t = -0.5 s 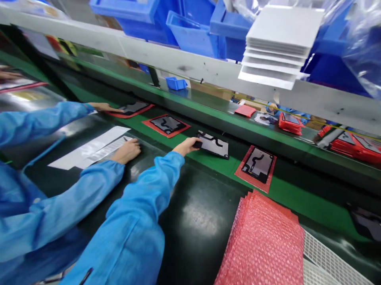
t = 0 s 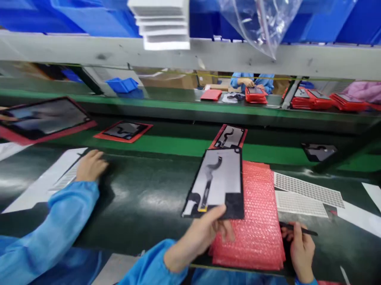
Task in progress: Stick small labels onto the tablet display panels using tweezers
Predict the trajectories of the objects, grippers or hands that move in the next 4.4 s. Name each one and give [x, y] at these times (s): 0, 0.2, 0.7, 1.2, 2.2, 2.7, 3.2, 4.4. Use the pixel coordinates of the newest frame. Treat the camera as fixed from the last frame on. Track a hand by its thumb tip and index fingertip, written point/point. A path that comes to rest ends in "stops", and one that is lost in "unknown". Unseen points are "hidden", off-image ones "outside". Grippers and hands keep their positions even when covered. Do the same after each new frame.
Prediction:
tablet display panel with flex cable: [217, 184] [245, 206] [251, 205] [243, 215] [246, 211] stops
tablet display panel with flex cable: [229, 138] [229, 138] [229, 138] [229, 138] [229, 138] [216, 136] [226, 142] [226, 142]
black tweezers: [299, 229] [304, 232] [290, 180] [289, 181] [287, 181] [291, 179] [295, 178] [279, 186]
red bubble wrap bag: [229, 140] [229, 140] [229, 140] [229, 140] [229, 140] [214, 138] [224, 144] [224, 144]
left hand: [224, 206]/[229, 225] [257, 230]/[263, 248] [238, 170]/[236, 165] [236, 170]/[235, 169] [238, 168]/[238, 169] [211, 149]/[204, 145] [223, 157]/[222, 154] [268, 224]/[268, 206]
right hand: [294, 222]/[289, 224] [303, 225]/[294, 226] [290, 175]/[283, 181] [285, 175]/[282, 183] [288, 174]/[284, 181] [290, 175]/[286, 180] [296, 173]/[291, 178] [277, 180]/[273, 189]

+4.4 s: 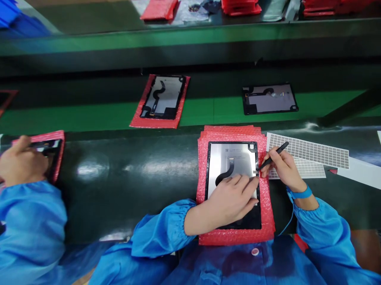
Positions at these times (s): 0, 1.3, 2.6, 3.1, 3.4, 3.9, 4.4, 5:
black tweezers: [273, 156] [272, 157] [289, 150] [289, 171] [290, 170] [289, 168] [282, 158] [224, 151]
left hand: [256, 200]/[257, 179] [257, 200]/[257, 175] [259, 197]/[257, 173] [258, 196]/[256, 171] [259, 196]/[257, 170] [231, 174]/[237, 161] [211, 165]/[209, 146] [210, 165]/[210, 146]
right hand: [270, 151]/[265, 159] [269, 151]/[264, 159] [285, 147]/[279, 150] [279, 171]/[278, 174] [280, 168]/[279, 172] [282, 166]/[282, 170] [276, 156]/[276, 161] [213, 150]/[219, 156]

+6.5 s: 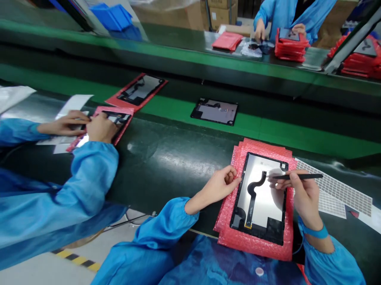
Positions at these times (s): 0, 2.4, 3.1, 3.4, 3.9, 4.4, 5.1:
tablet display panel with flex cable: [214, 111] [193, 105] [201, 138] [251, 188] [259, 189] stops
black tweezers: [298, 177] [316, 194] [320, 195] [324, 196] [313, 174] stops
left hand: [239, 176]/[234, 179] [173, 86]/[173, 88] [219, 154]/[228, 160] [272, 226]/[275, 262] [279, 226]/[286, 219] [292, 204]/[292, 185] [288, 198]/[284, 182]
right hand: [290, 173]/[285, 174] [313, 187]/[305, 191] [321, 191]/[310, 191] [323, 191]/[314, 188] [309, 170]/[302, 174] stops

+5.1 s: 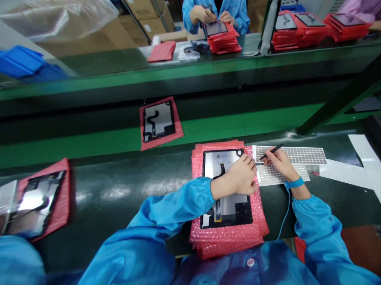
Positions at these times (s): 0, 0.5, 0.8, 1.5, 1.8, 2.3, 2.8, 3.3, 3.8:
black tweezers: [271, 152] [270, 153] [271, 153] [258, 159] [257, 160] [257, 160] [257, 160] [270, 156] [272, 159]
left hand: [257, 183]/[252, 169] [258, 181]/[253, 170] [261, 208]/[255, 190] [247, 197]/[246, 179] [247, 196]/[245, 178] [247, 197]/[246, 179] [247, 196]/[245, 175] [245, 196]/[244, 174] [245, 195]/[242, 173]
right hand: [265, 150]/[266, 153] [266, 149]/[266, 152] [268, 150]/[267, 153] [253, 158]/[254, 163] [252, 158]/[252, 164] [252, 158]/[252, 164] [252, 159]/[252, 163] [265, 154]/[264, 158] [265, 158]/[267, 160]

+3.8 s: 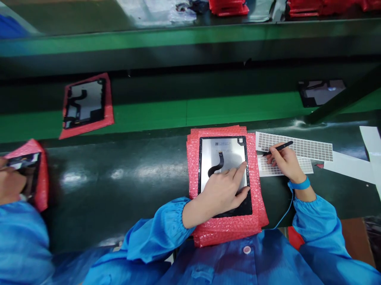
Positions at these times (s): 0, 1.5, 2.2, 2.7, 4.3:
black tweezers: [277, 149] [255, 142] [216, 147] [216, 147] [280, 158]
red bubble wrap bag: [225, 182] [225, 182] [225, 182] [225, 182] [216, 179]
left hand: [245, 186]/[244, 163] [200, 159]/[200, 143] [197, 158]/[201, 144] [197, 158]/[202, 144] [216, 144]/[205, 124]
right hand: [270, 148]/[270, 150] [246, 140]/[249, 146] [204, 146]/[213, 150] [204, 147]/[212, 151] [274, 151]/[270, 151]

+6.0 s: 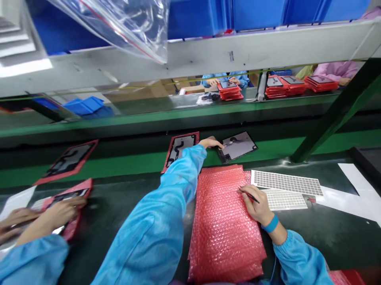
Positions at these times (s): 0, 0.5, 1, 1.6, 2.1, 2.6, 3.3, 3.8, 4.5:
tablet display panel with flex cable: [237, 146] [215, 144] [226, 205] [225, 202] stops
black tweezers: [249, 195] [264, 190] [266, 177] [266, 176] [266, 175] [265, 175] [255, 176] [249, 175] [249, 175]
left hand: [225, 138]/[224, 138] [202, 157]/[201, 149] [210, 230]/[209, 212] [206, 211]/[205, 199] [208, 206]/[208, 193] [243, 218]/[245, 202] [243, 214]/[244, 201] [244, 216]/[241, 196] [245, 216]/[240, 191]
right hand: [244, 193]/[239, 192] [257, 188]/[252, 184] [262, 174]/[264, 177] [261, 172]/[263, 176] [260, 171]/[264, 175] [260, 172]/[264, 175] [251, 173]/[252, 179] [244, 172]/[247, 178] [245, 173]/[246, 178]

